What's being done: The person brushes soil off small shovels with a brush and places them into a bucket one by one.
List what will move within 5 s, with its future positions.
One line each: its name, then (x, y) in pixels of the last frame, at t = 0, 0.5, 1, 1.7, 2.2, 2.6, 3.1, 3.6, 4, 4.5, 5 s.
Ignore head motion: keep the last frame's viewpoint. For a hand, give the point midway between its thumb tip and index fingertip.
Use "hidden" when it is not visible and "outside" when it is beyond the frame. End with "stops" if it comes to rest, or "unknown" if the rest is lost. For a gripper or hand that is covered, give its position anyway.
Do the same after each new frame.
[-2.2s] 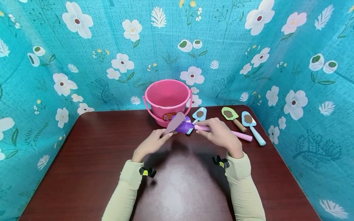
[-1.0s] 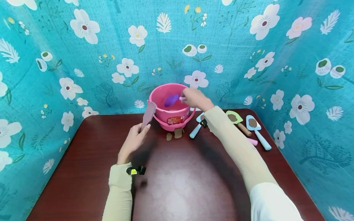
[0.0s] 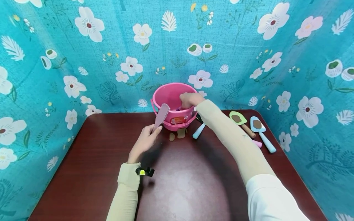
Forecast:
mauve brush: (160, 117) (163, 118) (167, 120) (168, 120) (175, 125) (182, 130) (184, 133) (185, 134) (185, 135) (183, 134) (180, 133)
light blue shovel: (200, 130) (200, 130) (200, 130) (214, 128) (209, 147) (200, 147) (200, 146) (203, 146) (207, 147) (212, 146) (217, 145)
brown soil patch: (208, 118) (208, 118) (208, 118) (204, 122) (194, 140) (186, 140) hidden hidden hidden (192, 139) (195, 136)
left hand: (164, 131) (166, 132) (170, 133) (171, 134) (176, 138) (181, 145) (182, 147) (182, 148) (181, 148) (180, 147) (177, 146)
right hand: (185, 108) (198, 79) (205, 125) (216, 131) (212, 147) (205, 150) (203, 145) (205, 143) (207, 143) (210, 143) (213, 142)

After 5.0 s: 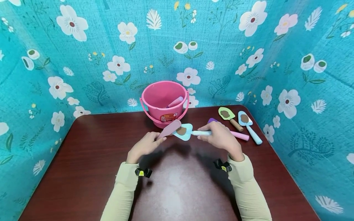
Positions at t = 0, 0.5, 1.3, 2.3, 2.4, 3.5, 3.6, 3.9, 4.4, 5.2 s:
mauve brush: (169, 130) (174, 128) (178, 133) (172, 131) (171, 131) (178, 133) (175, 132) stops
left hand: (166, 143) (172, 143) (173, 145) (168, 143) (167, 143) (172, 146) (170, 144) stops

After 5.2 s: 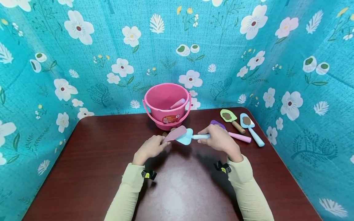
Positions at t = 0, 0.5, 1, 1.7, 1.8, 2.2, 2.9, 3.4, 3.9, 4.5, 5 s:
mauve brush: (174, 134) (173, 134) (166, 132) (180, 137) (180, 137) (171, 133) (177, 134) (180, 137) (179, 137) (172, 133) (174, 133)
left hand: (171, 146) (169, 145) (162, 143) (176, 148) (175, 148) (168, 145) (174, 147) (175, 149) (174, 148) (167, 146) (171, 146)

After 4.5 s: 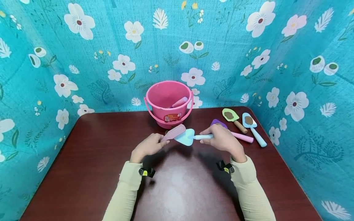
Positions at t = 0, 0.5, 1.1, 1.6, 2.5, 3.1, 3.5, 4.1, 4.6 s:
mauve brush: (174, 133) (177, 132) (176, 133) (181, 133) (174, 131) (181, 135) (180, 134) (174, 130) (180, 134)
left hand: (169, 146) (173, 145) (174, 146) (178, 147) (171, 144) (177, 148) (175, 147) (170, 145) (175, 147)

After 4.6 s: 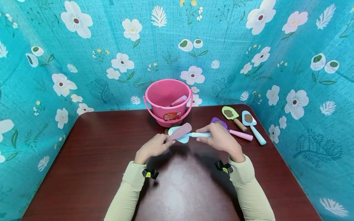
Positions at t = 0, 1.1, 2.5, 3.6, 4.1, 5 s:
mauve brush: (179, 133) (182, 133) (176, 131) (178, 132) (162, 125) (162, 120)
light blue shovel: (190, 134) (191, 134) (190, 133) (191, 133) (193, 131) (191, 126)
left hand: (174, 146) (177, 147) (171, 145) (173, 145) (159, 139) (161, 136)

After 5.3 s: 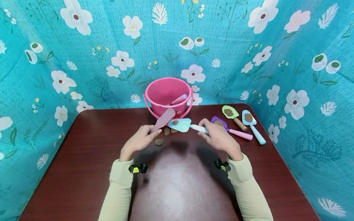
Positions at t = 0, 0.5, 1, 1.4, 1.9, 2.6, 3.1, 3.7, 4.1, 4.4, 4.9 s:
mauve brush: (163, 120) (175, 125) (178, 128) (174, 126) (169, 122) (177, 127) (172, 125) (180, 128) (177, 127) (177, 127) (170, 125)
left hand: (162, 135) (173, 140) (174, 142) (170, 140) (169, 138) (174, 141) (169, 140) (175, 143) (173, 141) (173, 142) (168, 139)

